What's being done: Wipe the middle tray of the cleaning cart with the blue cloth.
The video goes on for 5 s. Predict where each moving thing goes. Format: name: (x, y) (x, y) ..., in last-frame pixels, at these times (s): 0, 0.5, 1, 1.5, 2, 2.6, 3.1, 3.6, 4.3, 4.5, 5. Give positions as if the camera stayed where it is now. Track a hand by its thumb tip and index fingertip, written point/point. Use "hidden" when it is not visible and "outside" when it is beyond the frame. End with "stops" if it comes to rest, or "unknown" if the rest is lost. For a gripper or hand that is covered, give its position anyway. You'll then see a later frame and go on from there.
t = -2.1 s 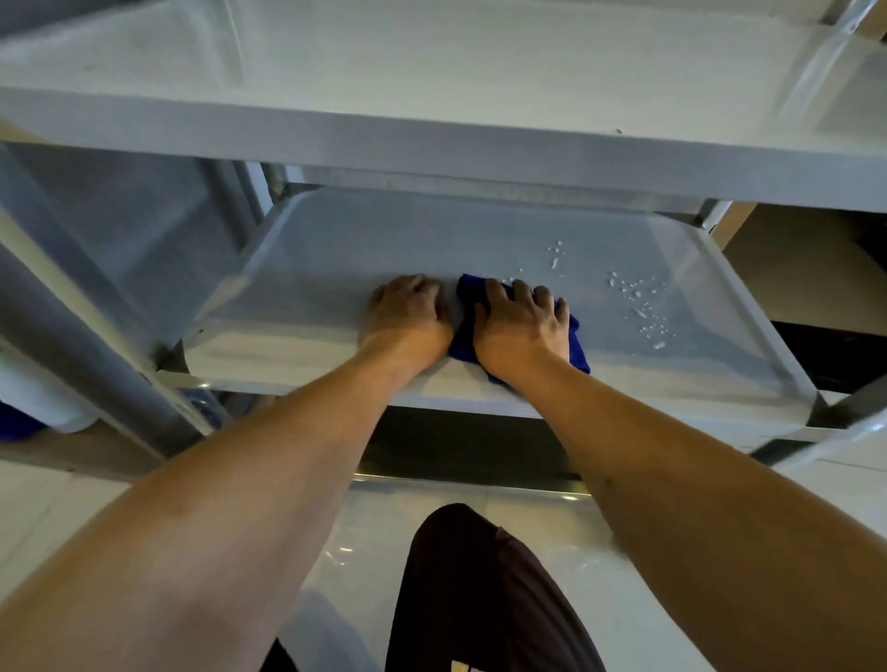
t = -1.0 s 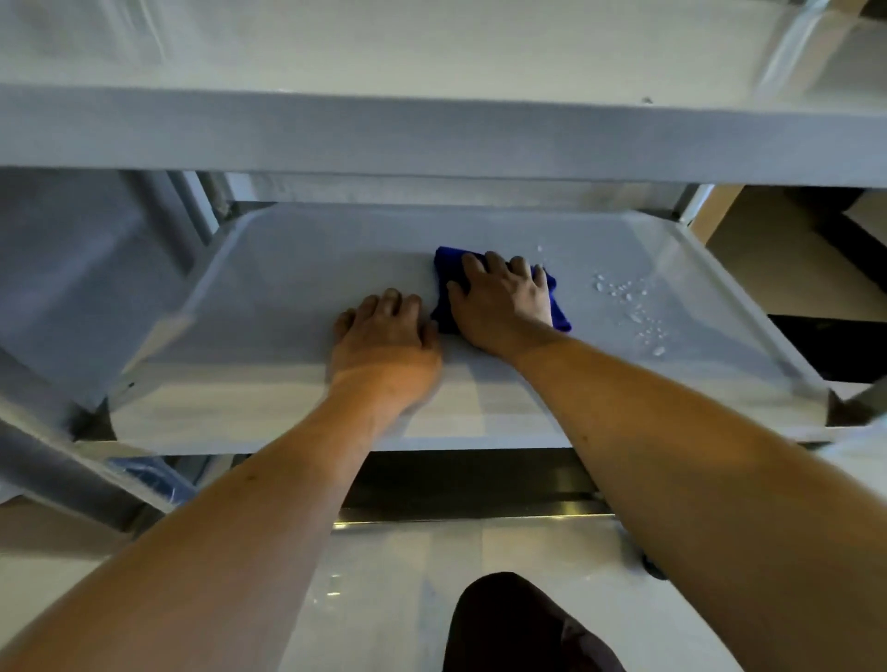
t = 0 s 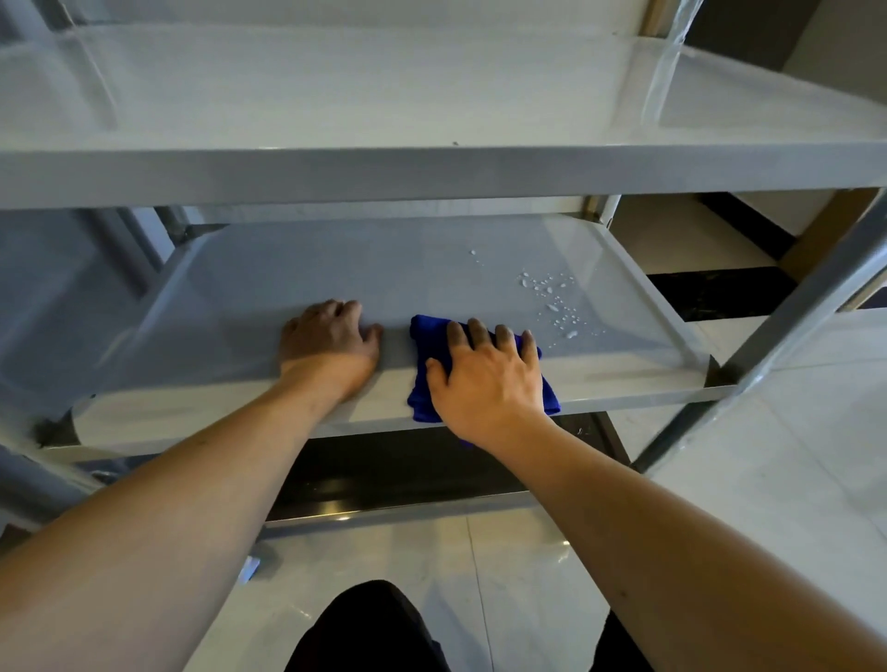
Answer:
blue cloth: (477, 369) (498, 329) (473, 241) (495, 293) (572, 379) (566, 294) (567, 240) (611, 304) (610, 335) (517, 331) (227, 348)
left hand: (376, 321)/(357, 320) (432, 307)/(410, 286) (443, 310)/(415, 285) (437, 308)/(414, 293) (461, 307)/(447, 308) (496, 312)/(477, 306) (503, 310)/(476, 294) (504, 309)/(477, 308) (489, 288)/(478, 284) (416, 289)/(401, 276) (125, 331)/(127, 333)
right hand: (434, 354)/(454, 326) (461, 308)/(477, 299) (445, 230)/(461, 223) (455, 284)/(462, 266) (537, 351)/(537, 324) (531, 274)/(544, 267) (543, 224)/(554, 221) (564, 293)/(584, 273) (562, 322)/(588, 296) (465, 325)/(492, 289) (167, 392)/(173, 327)

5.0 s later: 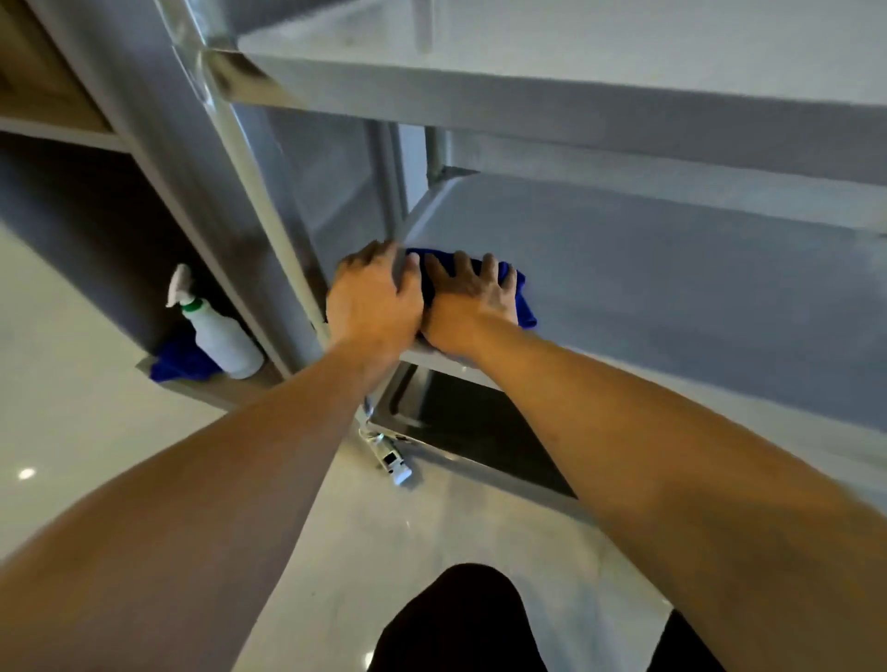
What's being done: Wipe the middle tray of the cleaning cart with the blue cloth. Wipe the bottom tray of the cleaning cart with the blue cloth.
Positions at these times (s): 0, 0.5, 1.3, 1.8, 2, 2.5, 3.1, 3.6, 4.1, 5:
blue cloth: (466, 290) (568, 280) outside (553, 251) (484, 237) (601, 228) outside outside (815, 538) (738, 535)
left hand: (409, 252)/(402, 253) (497, 277)/(475, 255) (700, 314)/(672, 277) (474, 302)/(454, 291) (442, 300)/(422, 280) (556, 285)/(535, 260) (799, 346)/(773, 307) (806, 388)/(780, 339) (704, 522)/(706, 495) (693, 515)/(687, 486)
right hand: (413, 312)/(429, 258) (530, 264)/(546, 240) (843, 303)/(875, 298) (508, 260)/(532, 228) (450, 241)/(452, 227) (571, 222)/(574, 205) (875, 303)/(886, 280) (869, 460)/outside (780, 585)/(805, 536) (720, 542)/(726, 505)

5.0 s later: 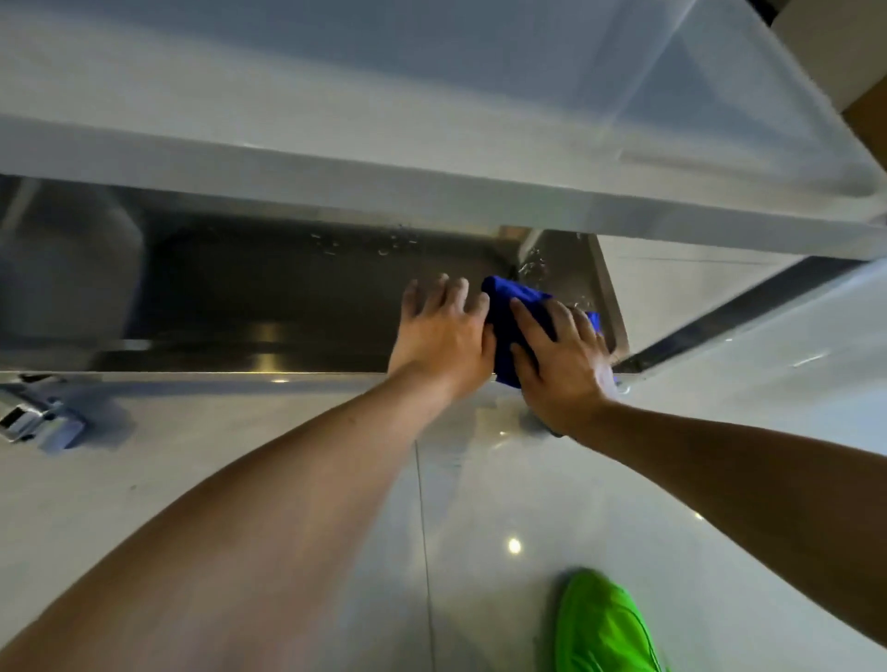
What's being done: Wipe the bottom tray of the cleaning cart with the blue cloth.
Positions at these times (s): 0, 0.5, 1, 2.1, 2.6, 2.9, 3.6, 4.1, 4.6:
blue cloth: (534, 330) (528, 259) (516, 179) (475, 311) (424, 221) (425, 164) (432, 245) (361, 302) (339, 215)
left hand: (488, 326)/(479, 298) (491, 319)/(479, 300) (495, 312)/(483, 283) (414, 266)/(396, 245) (371, 254)/(350, 241) (371, 259)/(347, 238) (375, 264)/(369, 244) (268, 271)/(252, 242) (270, 282)/(265, 264)
right hand: (518, 344)/(518, 303) (497, 251)/(507, 210) (489, 171)/(497, 141) (426, 330)/(430, 277) (380, 226)/(384, 184) (386, 161)/(400, 131) (384, 259)/(387, 214) (309, 336)/(303, 275) (290, 228)/(288, 182)

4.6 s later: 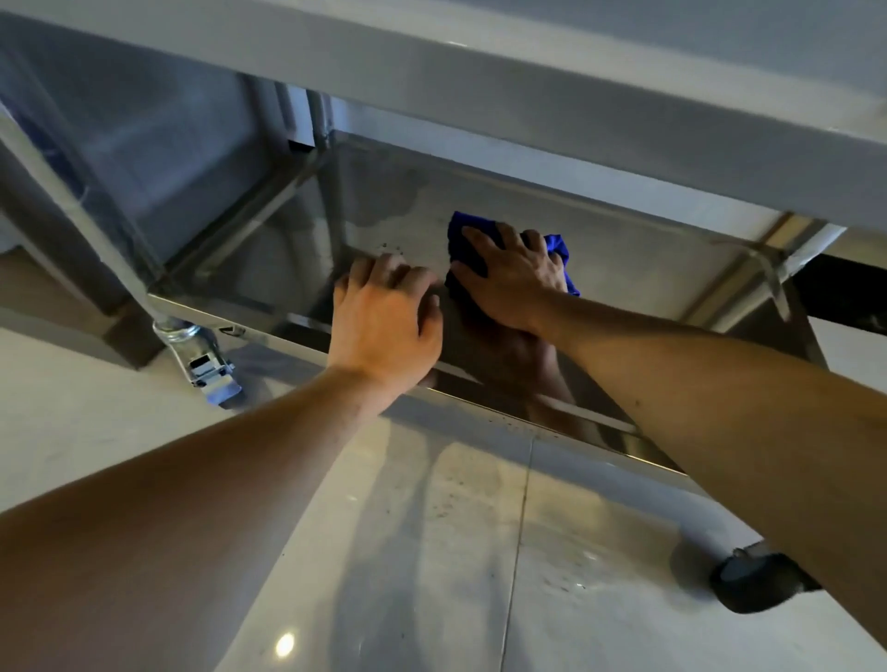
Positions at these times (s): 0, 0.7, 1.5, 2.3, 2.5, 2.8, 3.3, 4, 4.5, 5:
blue cloth: (507, 263) (480, 211) (342, 289) (410, 254) (473, 276) (639, 331) (728, 353) (381, 244) (381, 273) (367, 384)
left hand: (431, 300)/(431, 285) (425, 293)/(418, 275) (218, 272)/(201, 248) (280, 283)/(265, 258) (378, 279)/(362, 257) (555, 307)/(531, 282) (536, 307)/(509, 287) (332, 291)/(327, 282) (311, 273)/(302, 264) (234, 386)/(216, 358)
right hand: (460, 264)/(470, 226) (432, 209)/(447, 184) (280, 304)/(286, 255) (363, 251)/(379, 214) (428, 275)/(442, 235) (597, 325)/(618, 285) (679, 324)/(707, 311) (342, 252)/(348, 222) (336, 290)/(335, 252) (378, 453)/(352, 363)

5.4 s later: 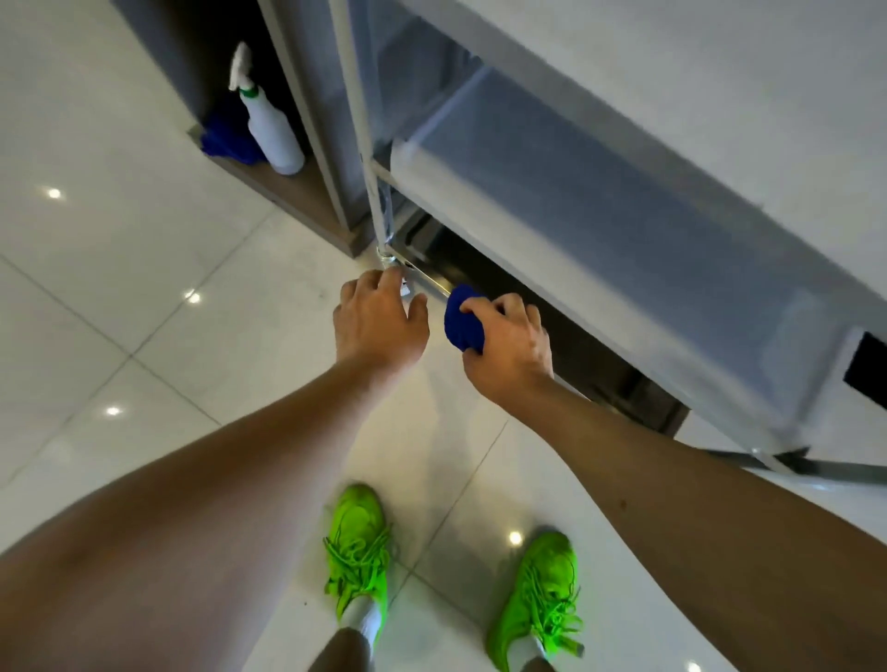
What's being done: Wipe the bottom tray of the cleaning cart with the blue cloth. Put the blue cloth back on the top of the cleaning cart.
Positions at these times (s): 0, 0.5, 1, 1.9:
blue cloth: (474, 320) outside hidden hidden
left hand: (418, 289)/(400, 266) outside unknown
right hand: (471, 355)/(469, 302) outside unknown

